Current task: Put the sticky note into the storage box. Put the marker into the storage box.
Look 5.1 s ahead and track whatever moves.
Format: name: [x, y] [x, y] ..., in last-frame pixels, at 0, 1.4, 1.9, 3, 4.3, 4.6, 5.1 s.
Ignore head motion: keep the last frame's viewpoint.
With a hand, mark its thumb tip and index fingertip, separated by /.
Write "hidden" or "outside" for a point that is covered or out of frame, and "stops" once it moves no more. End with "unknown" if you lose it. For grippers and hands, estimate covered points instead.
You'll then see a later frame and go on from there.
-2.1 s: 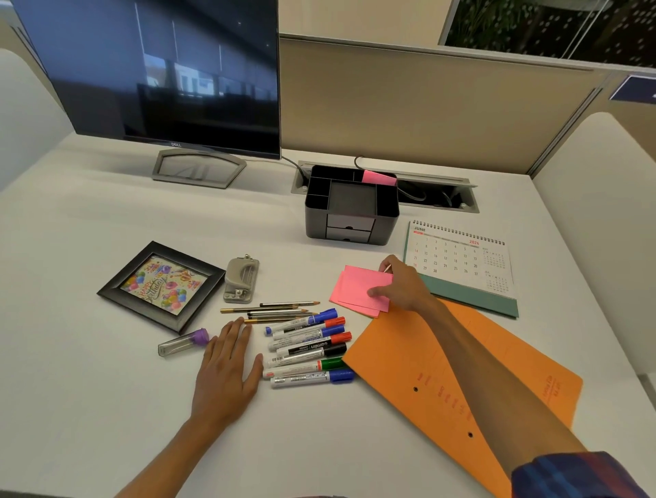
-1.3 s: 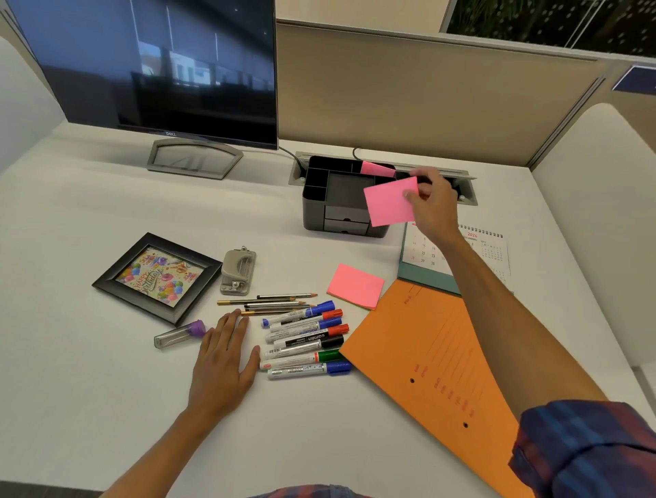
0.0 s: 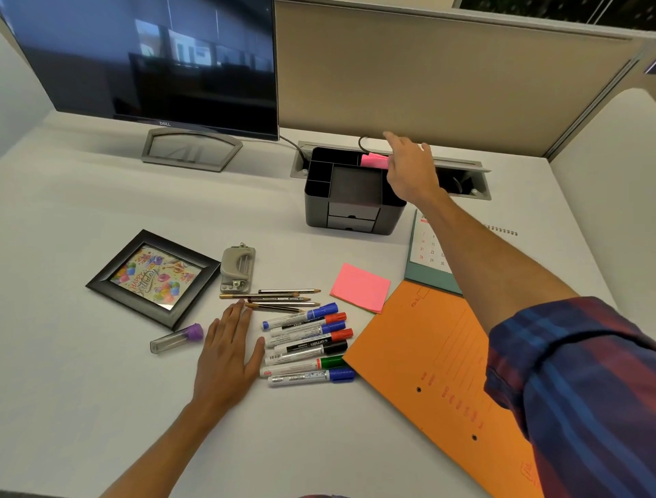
pink sticky note pad: [361, 286] [359, 294] [367, 260] [378, 159] [381, 165] stops
right hand: [397, 159]/[390, 131] [357, 304]/[378, 279] [379, 265]/[373, 248] [403, 151]/[386, 141] [322, 298]/[324, 293] [322, 316]/[319, 304] [326, 314]/[324, 307]

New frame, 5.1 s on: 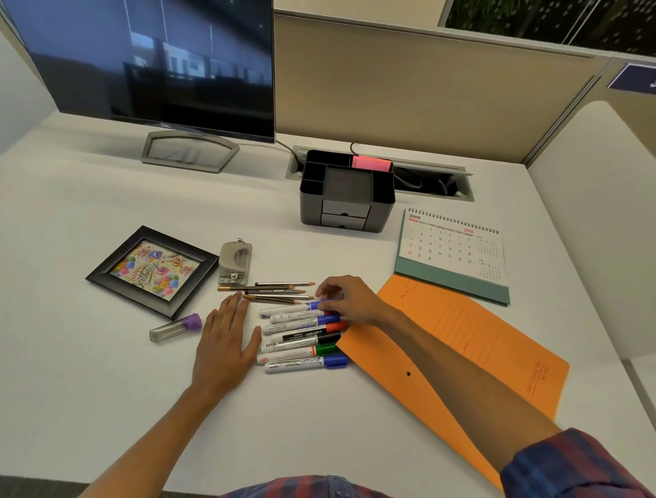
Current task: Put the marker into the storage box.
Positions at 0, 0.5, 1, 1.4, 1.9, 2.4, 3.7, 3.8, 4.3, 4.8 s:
blue-capped marker: [294, 309] [308, 293] [397, 184] [390, 191] [380, 187] stops
red-capped white marker: [300, 315] [300, 315] [300, 315] [300, 315] [300, 315] [304, 316] [408, 181] [405, 186] [388, 182] [388, 182]
blue-capped marker: [301, 323] [301, 323] [301, 323] [301, 323] [301, 323] [301, 323] [301, 323] [301, 323] [301, 323] [308, 306]
right hand: [320, 305]/[318, 298] [330, 280]/[328, 281] [409, 176]/[426, 169] [402, 179]/[412, 169] [343, 265]/[344, 256] [328, 308]/[326, 309] [415, 171]/[424, 166] [412, 173]/[420, 167] [371, 237]/[372, 227] [329, 304]/[327, 295]

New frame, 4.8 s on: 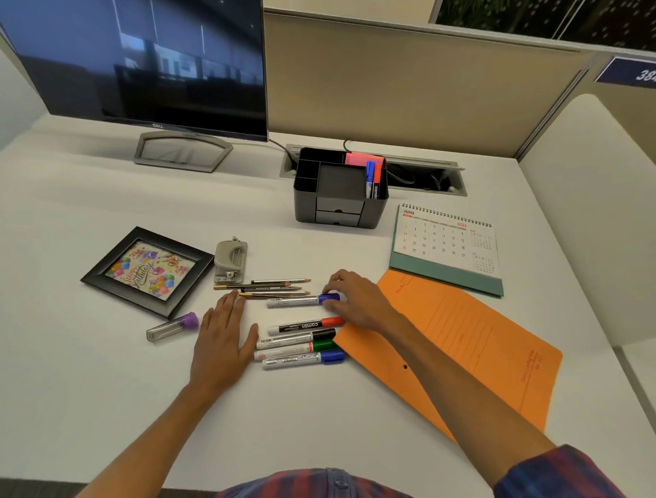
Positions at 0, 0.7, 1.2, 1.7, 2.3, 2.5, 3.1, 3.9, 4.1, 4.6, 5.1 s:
blue-capped marker: [303, 301] [376, 194] [374, 181] stops
red-capped marker with black label: [305, 327] [305, 327] [305, 327] [305, 327] [303, 316] [316, 295] [392, 175] [380, 181] stops
black-capped marker: [296, 339] [296, 339] [296, 339] [296, 339] [296, 339] [296, 339] [296, 339] [296, 339] [296, 339] [296, 340] [308, 293]
right hand: [325, 300]/[323, 291] [391, 183]/[395, 171] [399, 172]/[409, 154] [347, 274]/[346, 263] [322, 314]/[323, 311] [329, 288]/[328, 285] [399, 164]/[411, 154] [372, 225]/[373, 219] [351, 262]/[352, 254] [312, 333]/[313, 327] [324, 291]/[322, 283]

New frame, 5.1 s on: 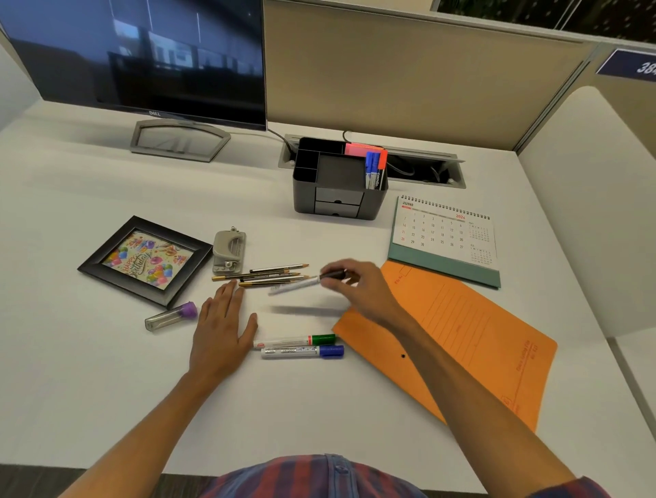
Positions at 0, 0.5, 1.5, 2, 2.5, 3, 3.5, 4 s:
black-capped marker: [308, 282] [393, 161] [386, 179] stops
green-capped marker: [295, 342] [295, 342] [295, 342] [295, 342] [295, 342] [295, 339] [316, 288] [397, 162]
right hand: [324, 281]/[321, 272] [404, 153]/[419, 135] [363, 216]/[362, 207] [322, 323]/[321, 322] [322, 327]/[322, 329] [316, 339]/[317, 332] [329, 279]/[328, 276] [408, 151]/[420, 138]

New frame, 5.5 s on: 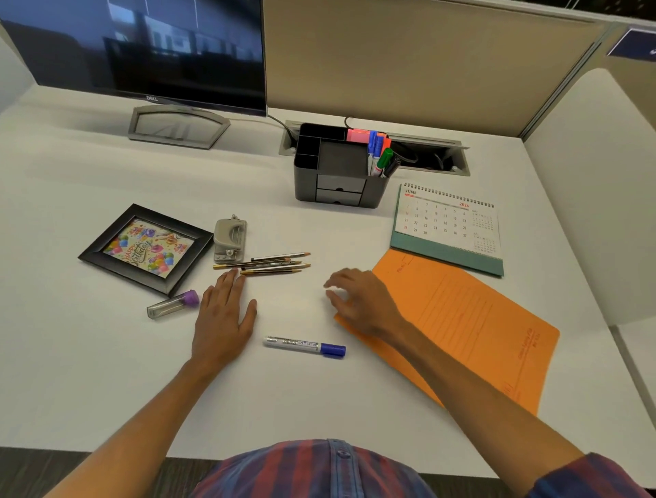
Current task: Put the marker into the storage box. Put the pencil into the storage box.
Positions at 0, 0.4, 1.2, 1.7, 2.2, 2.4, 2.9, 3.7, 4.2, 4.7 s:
blue-capped marker: [304, 346] [304, 346] [373, 204] [394, 141] [381, 162] [385, 161] [391, 160] stops
short black and silver pencil: [281, 257] [281, 257] [281, 257] [281, 257] [281, 257] [281, 257] [281, 257] [281, 253] [291, 247] [336, 135]
right hand: [330, 293]/[326, 287] [316, 352]/[325, 343] [383, 195]/[393, 178] [397, 131]/[412, 116] [383, 153]/[389, 150] [385, 162]/[394, 150] [370, 192]/[371, 179] [304, 254]/[304, 253] [311, 244]/[309, 245] [354, 142]/[359, 141]

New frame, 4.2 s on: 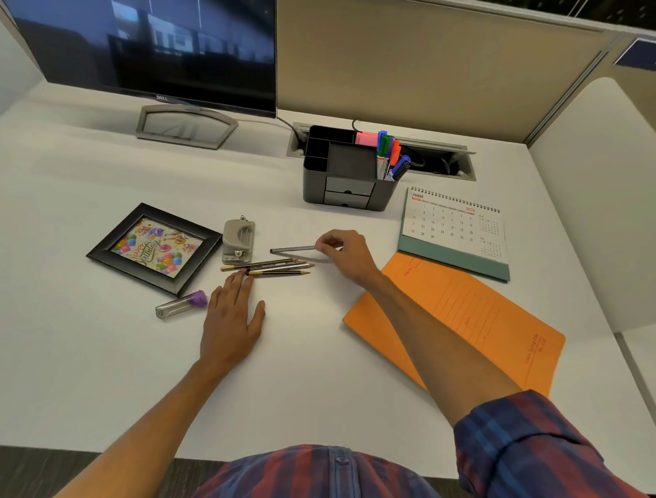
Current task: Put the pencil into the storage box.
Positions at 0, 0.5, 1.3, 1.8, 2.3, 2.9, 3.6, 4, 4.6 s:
short black and silver pencil: [299, 249] [348, 139] [325, 168] stops
long black and gold pencil: [259, 264] [259, 264] [259, 264] [259, 264] [263, 266] [271, 265] [274, 266] [306, 185] [324, 147]
right hand: [320, 246]/[317, 248] [366, 145]/[371, 145] [317, 214]/[317, 206] [287, 260]/[287, 259] [289, 263]/[288, 265] [299, 263]/[299, 265] [300, 265]/[304, 265] [331, 177]/[328, 175] [336, 162]/[355, 134]

